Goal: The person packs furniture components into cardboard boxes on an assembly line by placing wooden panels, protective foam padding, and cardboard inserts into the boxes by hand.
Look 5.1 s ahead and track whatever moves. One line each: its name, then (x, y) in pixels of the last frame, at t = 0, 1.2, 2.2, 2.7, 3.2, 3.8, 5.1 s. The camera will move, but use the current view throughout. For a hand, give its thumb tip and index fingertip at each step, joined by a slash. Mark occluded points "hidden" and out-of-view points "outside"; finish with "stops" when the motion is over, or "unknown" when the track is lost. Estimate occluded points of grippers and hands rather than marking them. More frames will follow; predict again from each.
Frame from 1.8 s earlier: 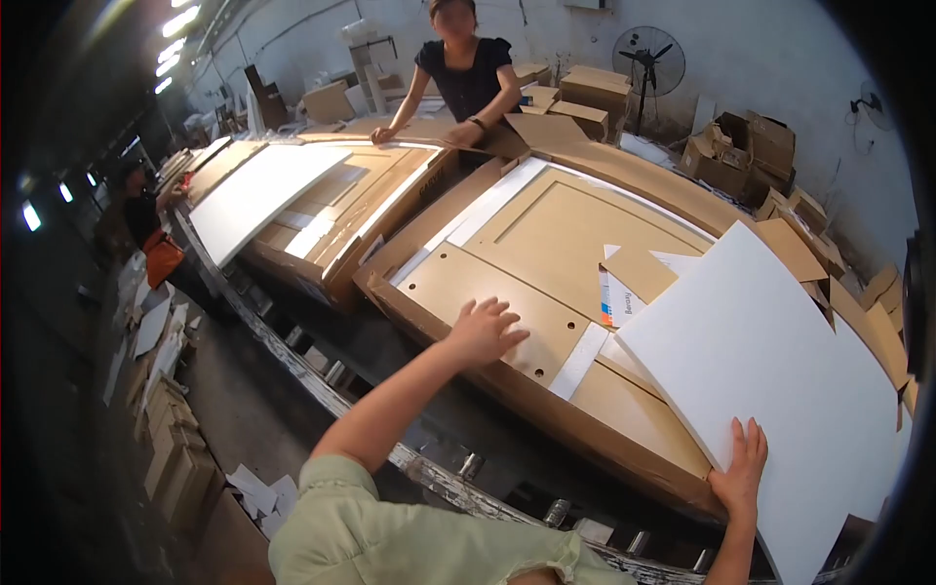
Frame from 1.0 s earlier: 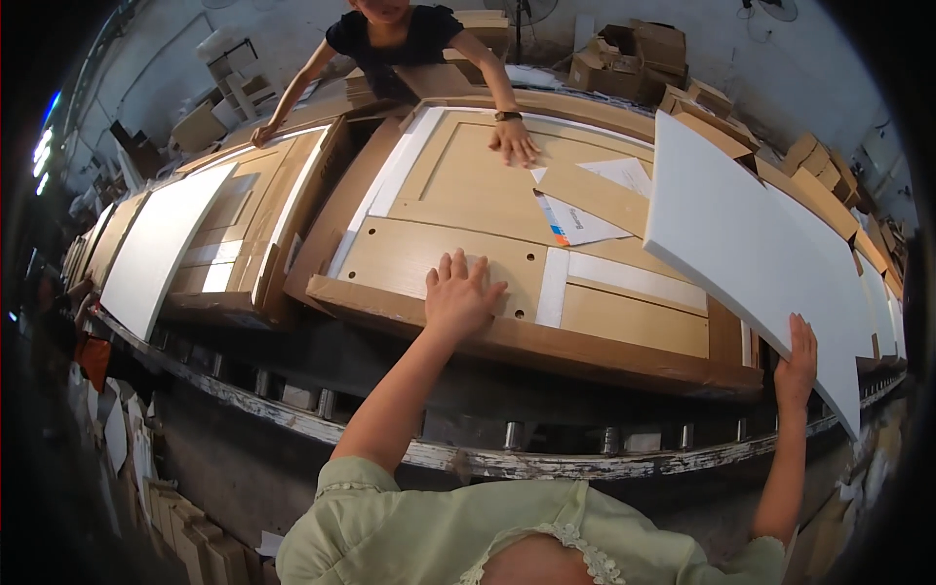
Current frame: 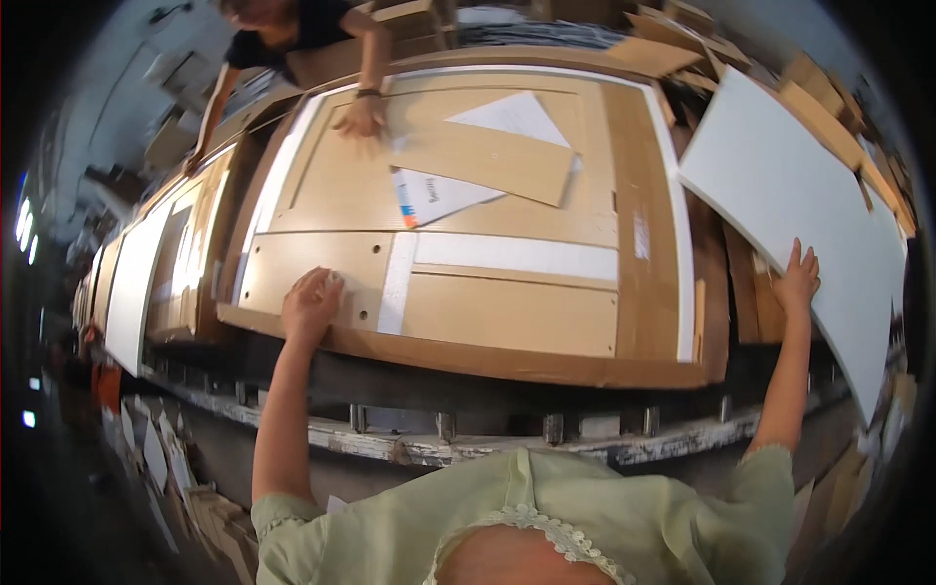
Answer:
large white foam sheet: (801, 205) (795, 233) stops
long narrow cardboard box: (643, 212) (643, 212) (604, 235) (603, 225) (604, 223) (623, 219) (535, 116)
left hand: (340, 283)/(330, 271) (313, 274)/(301, 267) (329, 269)/(323, 256) (477, 332)/(476, 312) (539, 367)/(533, 351) (560, 285)/(553, 262) (517, 135)/(511, 120)
right hand: (791, 276)/(797, 238) (535, 266)/(540, 223) (608, 320)/(608, 272) (610, 358)/(593, 285) (594, 355)/(570, 283) (633, 247)/(633, 186) (585, 109)/(585, 106)

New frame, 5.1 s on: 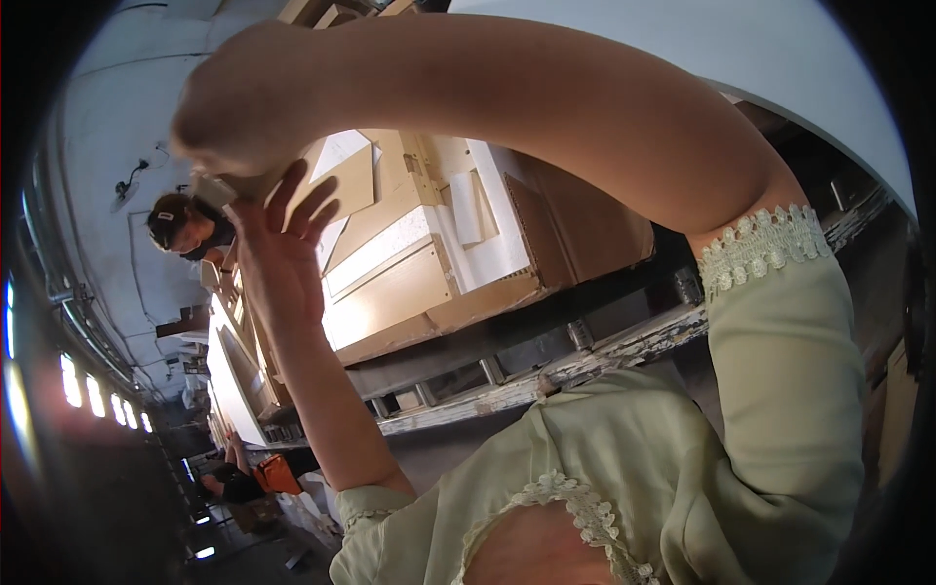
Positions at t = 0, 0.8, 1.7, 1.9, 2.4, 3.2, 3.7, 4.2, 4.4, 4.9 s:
long narrow cardboard box: (227, 183) (353, 231) (346, 248) (332, 243) stops
left hand: (229, 208)/(257, 169) (348, 241)/(354, 208) (431, 298)/(423, 279) (398, 307)/(393, 283) (305, 304)/(302, 295) (303, 295)/(295, 285) (305, 293)/(299, 285) (322, 328)/(321, 326) stops
right hand: (213, 164)/(231, 142) (325, 232)/(345, 200) (436, 292)/(422, 275) (439, 287)/(432, 270) (380, 236)/(373, 223) (354, 237)/(344, 219) (338, 223)/(328, 206) (427, 268)/(413, 247) (415, 274)/(407, 253) (407, 280)/(397, 262)

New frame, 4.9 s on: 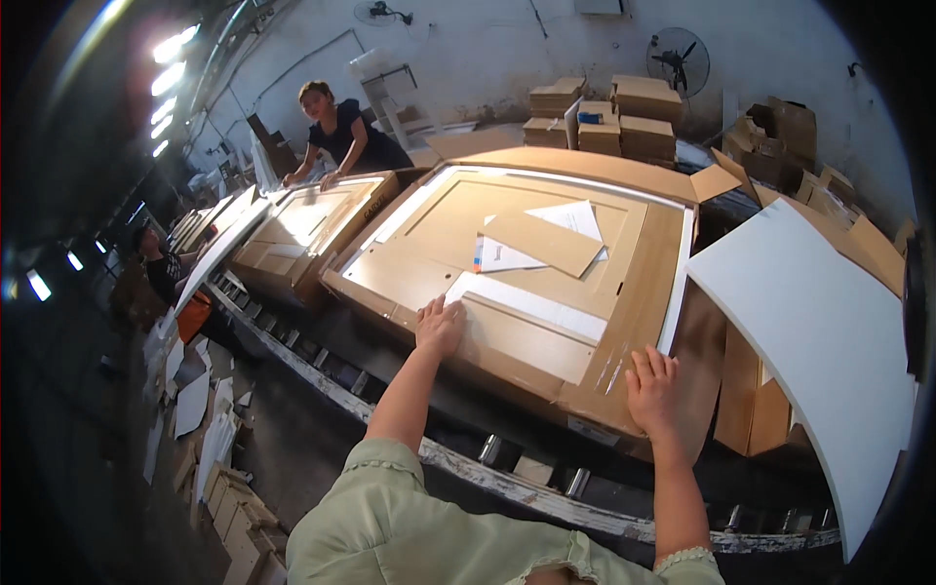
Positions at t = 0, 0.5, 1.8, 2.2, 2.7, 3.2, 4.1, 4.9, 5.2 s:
large white foam sheet: (826, 336) (826, 336) (826, 336) (826, 336) (813, 325) (666, 340) (449, 304) (475, 284) (475, 284)
left hand: (462, 312)/(457, 302) (479, 315)/(482, 303) (466, 311)/(469, 302) (446, 306)/(445, 293) (727, 475)/(725, 456) (680, 498)/(679, 487) (346, 369)/(371, 357) (709, 505)/(714, 488) (698, 527)/(724, 470)
right hand: (629, 371)/(636, 352) (635, 336)/(638, 327) (598, 336)/(603, 321) (736, 432)/(755, 394) (841, 522)/(860, 492) (796, 548)/(809, 526) (649, 513)/(654, 492) outside outside/(702, 580)

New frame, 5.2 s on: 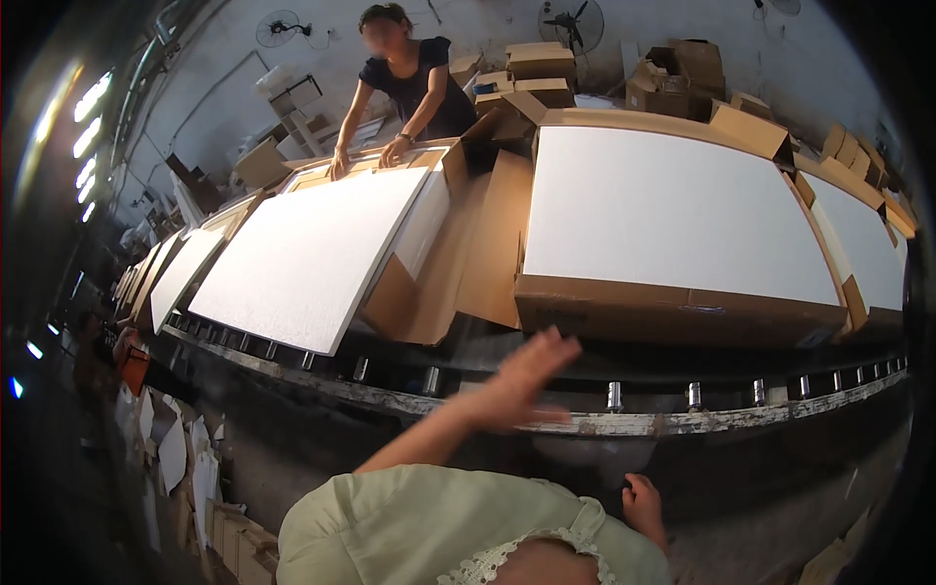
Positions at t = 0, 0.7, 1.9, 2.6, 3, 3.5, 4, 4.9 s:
large white foam sheet: (670, 208) (670, 208) (671, 218) (719, 203) (860, 237) (874, 256) (840, 258) (826, 272)
long narrow cardboard box: hidden hidden hidden hidden (751, 219) (751, 219) (751, 219) (725, 218)
left hand: (548, 400)/(554, 337) (468, 254)/(463, 242) (467, 258)/(444, 251) (553, 188)/(537, 173) (586, 279)/(576, 264) (588, 264)/(577, 255) (671, 267)/(671, 253) (696, 306)/(687, 303)
right hand: (628, 491)/(631, 477) (617, 439)/(621, 428) (803, 251)/(806, 270) (882, 316)/(871, 324) (886, 415)/(874, 425) (880, 391)/(874, 411) (868, 311)/(879, 312) (715, 318)/(699, 282)

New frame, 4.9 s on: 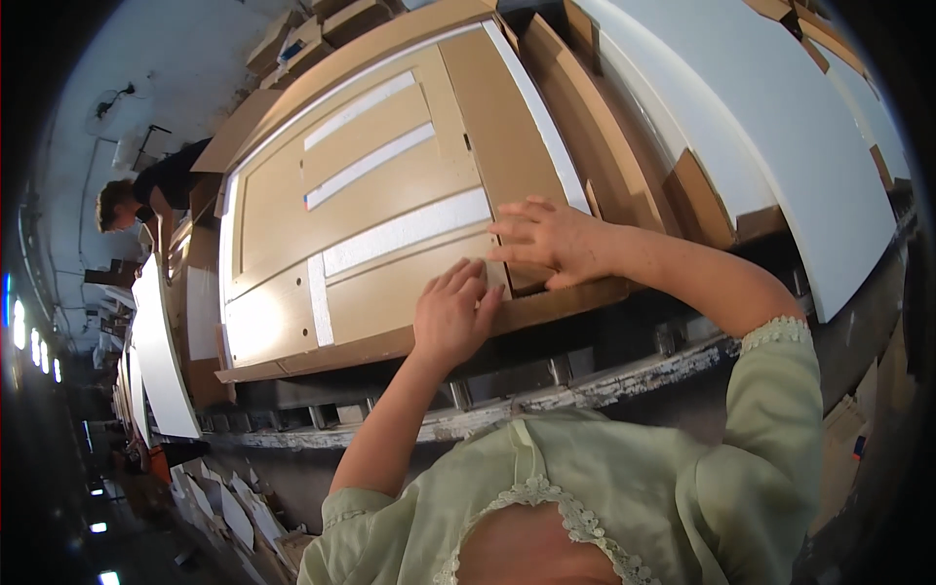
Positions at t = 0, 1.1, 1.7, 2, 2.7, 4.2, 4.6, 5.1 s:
long narrow cardboard box: (505, 139) hidden hidden hidden hidden (278, 246) (280, 252) (269, 262)
left hand: (496, 291)/(484, 287) (454, 189)/(435, 167) (434, 196)/(413, 178) (426, 193)/(405, 177) (364, 195)/(347, 186) (413, 273)/(410, 269) (397, 289)/(400, 259) (385, 302)/(381, 262)
right hand: (548, 285)/(493, 252) (310, 59)/(267, 14) (285, 74)/(245, 30) (264, 86)/(224, 41) (246, 101)/(212, 59) (309, 274)/(237, 263) (304, 282)/(235, 282) (293, 299)/(229, 294)

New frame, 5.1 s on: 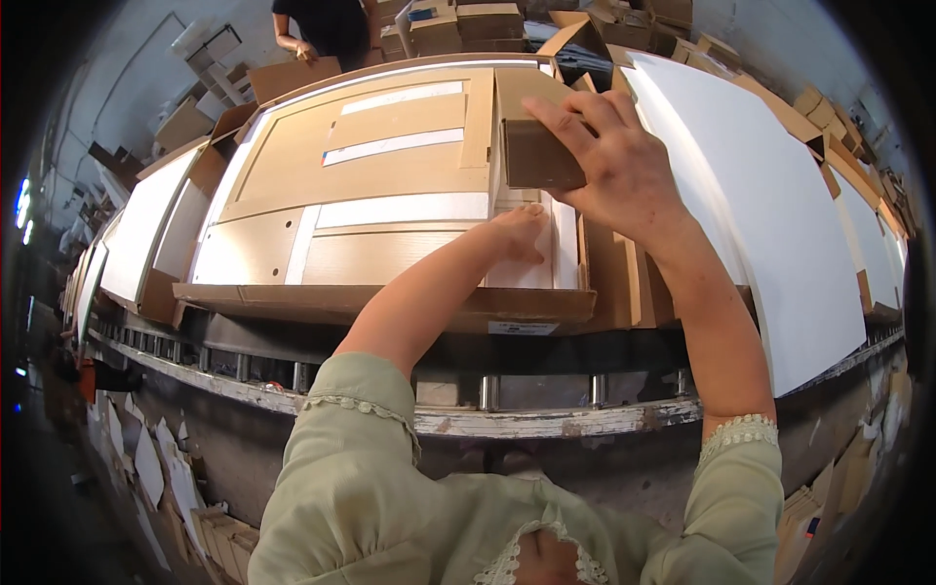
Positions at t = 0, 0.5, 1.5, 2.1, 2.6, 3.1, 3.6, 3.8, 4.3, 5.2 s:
long narrow cardboard box: (534, 124) (530, 124) (492, 90) (454, 130) (425, 166) hidden hidden hidden hidden hidden
small white foam piece: hidden hidden hidden hidden hidden (188, 346) (172, 295) (166, 272) (198, 221) (200, 229)
left hand: (538, 262)/(542, 221) (524, 246)/(536, 203) (502, 192)/(507, 186) (471, 214)/(485, 199) (237, 311)/(237, 304) (196, 334)/(193, 327) (176, 310)/(173, 305) (172, 269)/(173, 266) (199, 232)/(198, 217) (196, 244)/(199, 229)
right hand: (560, 177)/(532, 103) (551, 173)/(523, 96) (490, 113)/(439, 37) (466, 192)/(422, 129) (443, 255)/(456, 244) (379, 164)/(407, 132) (257, 165)/(255, 176) (228, 230)/(234, 226) (202, 226)/(204, 213) (207, 225)/(200, 210)

